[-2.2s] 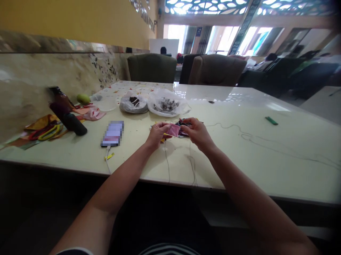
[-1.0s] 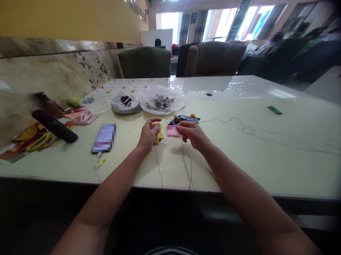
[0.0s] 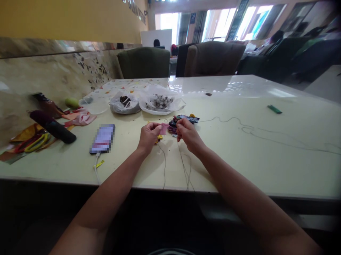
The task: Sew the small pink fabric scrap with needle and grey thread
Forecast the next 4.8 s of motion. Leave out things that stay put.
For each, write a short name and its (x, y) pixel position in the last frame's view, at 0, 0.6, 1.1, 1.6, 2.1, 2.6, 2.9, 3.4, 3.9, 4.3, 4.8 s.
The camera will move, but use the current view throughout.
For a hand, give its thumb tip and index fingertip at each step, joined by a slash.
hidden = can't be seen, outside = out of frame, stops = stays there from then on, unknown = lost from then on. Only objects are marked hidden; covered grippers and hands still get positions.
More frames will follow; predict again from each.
small pink fabric scrap: (164, 129) (167, 134) (166, 133) (168, 134) (168, 135) (167, 133) (167, 133) (168, 136) (167, 136) (171, 139) (172, 140)
left hand: (163, 125)/(163, 126) (169, 128)/(168, 129) (168, 128)/(168, 130) (169, 129)/(167, 130) (170, 130)/(169, 132) (169, 127)/(168, 129) (169, 129)/(168, 131) (169, 131)/(168, 133) (170, 129)/(167, 131) (176, 132)/(170, 134) (177, 134)/(173, 135)
right hand: (174, 123)/(177, 127) (170, 128)/(169, 130) (169, 128)/(169, 129) (170, 129)/(171, 131) (170, 129)/(172, 131) (169, 129)/(170, 130) (168, 129)/(170, 130) (171, 130)/(170, 130) (170, 128)/(172, 131) (172, 126)/(173, 130) (171, 129)/(174, 131)

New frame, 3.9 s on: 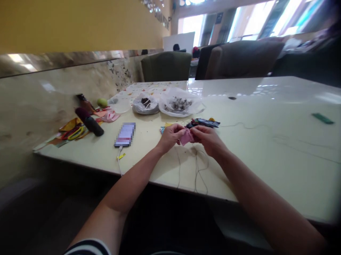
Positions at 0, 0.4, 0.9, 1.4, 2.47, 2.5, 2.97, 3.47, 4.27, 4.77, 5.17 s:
small pink fabric scrap: (185, 137) (189, 140) (190, 142) (190, 144) (187, 142) (187, 141) (188, 140) (185, 139) (186, 141) (188, 142) (189, 142)
needle with grey thread: (198, 166) (201, 169) (201, 171) (200, 171) (179, 165) (179, 165) (182, 164) (196, 156) (218, 143) (223, 142) (225, 142)
left hand: (189, 130)/(185, 132) (195, 134)/(188, 135) (196, 136)/(191, 137) (196, 138)/(191, 139) (192, 135)/(186, 136) (191, 135)/(186, 136) (190, 134)/(186, 135) (188, 133)/(185, 135) (188, 129)/(189, 136) (194, 140)/(190, 136) (194, 140)/(189, 135)

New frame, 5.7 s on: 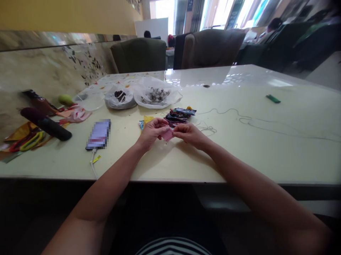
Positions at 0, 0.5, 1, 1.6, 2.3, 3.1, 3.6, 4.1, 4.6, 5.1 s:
small pink fabric scrap: (168, 134) (170, 130) (171, 129) (170, 129) (166, 127) (169, 131) (168, 128) (171, 130) (167, 128) (169, 129)
left hand: (171, 127)/(165, 124) (171, 126)/(168, 122) (171, 127)/(166, 125) (174, 129)/(170, 129) (175, 130)/(168, 130) (174, 129)/(172, 131) (178, 132)/(172, 134) (176, 130)/(170, 134) (170, 126)/(161, 131) (172, 128)/(165, 130)
right hand: (170, 134)/(174, 138) (172, 129)/(175, 133) (174, 128)/(176, 131) (172, 128)/(175, 132) (172, 128)/(174, 132) (172, 128)/(176, 133) (174, 126)/(175, 128) (174, 128)/(176, 131) (170, 132)/(173, 134) (173, 132)/(172, 132)

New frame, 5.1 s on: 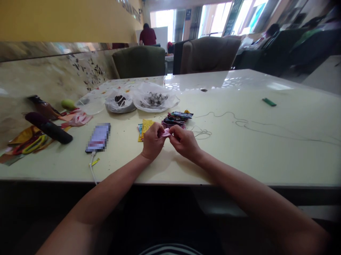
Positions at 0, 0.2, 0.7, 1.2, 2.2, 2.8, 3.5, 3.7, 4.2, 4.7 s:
needle with grey thread: (201, 134) (202, 134) (202, 133) (203, 133) (203, 134) (204, 134) (176, 143) stops
left hand: (169, 131)/(162, 134) (169, 130)/(163, 132) (168, 130)/(166, 129) (170, 130)/(163, 130) (168, 130)/(161, 132) (163, 123)/(164, 126) (172, 129)/(168, 130) stops
right hand: (170, 135)/(169, 135) (171, 136)/(169, 136) (167, 133)/(169, 137) (169, 131)/(171, 136) (167, 131)/(172, 138) (169, 128)/(174, 133) (175, 125)/(176, 129) stops

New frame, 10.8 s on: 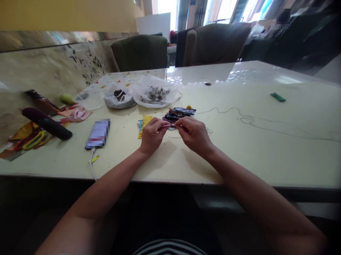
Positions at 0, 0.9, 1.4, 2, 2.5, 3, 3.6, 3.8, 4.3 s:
left hand: (169, 125)/(171, 125) (170, 126)/(170, 126) (170, 126)/(169, 126) (172, 127)/(171, 127) (172, 127)/(172, 129) (173, 129)/(172, 131) (170, 123)/(171, 122) (172, 124)/(171, 125) (162, 117)/(158, 121)
right hand: (178, 126)/(175, 129) (178, 124)/(177, 128) (178, 126)/(176, 129) (176, 126)/(176, 127) (177, 126)/(175, 130) (175, 128)/(174, 132) (176, 121)/(180, 125) (170, 127)/(175, 131) (175, 124)/(177, 129)

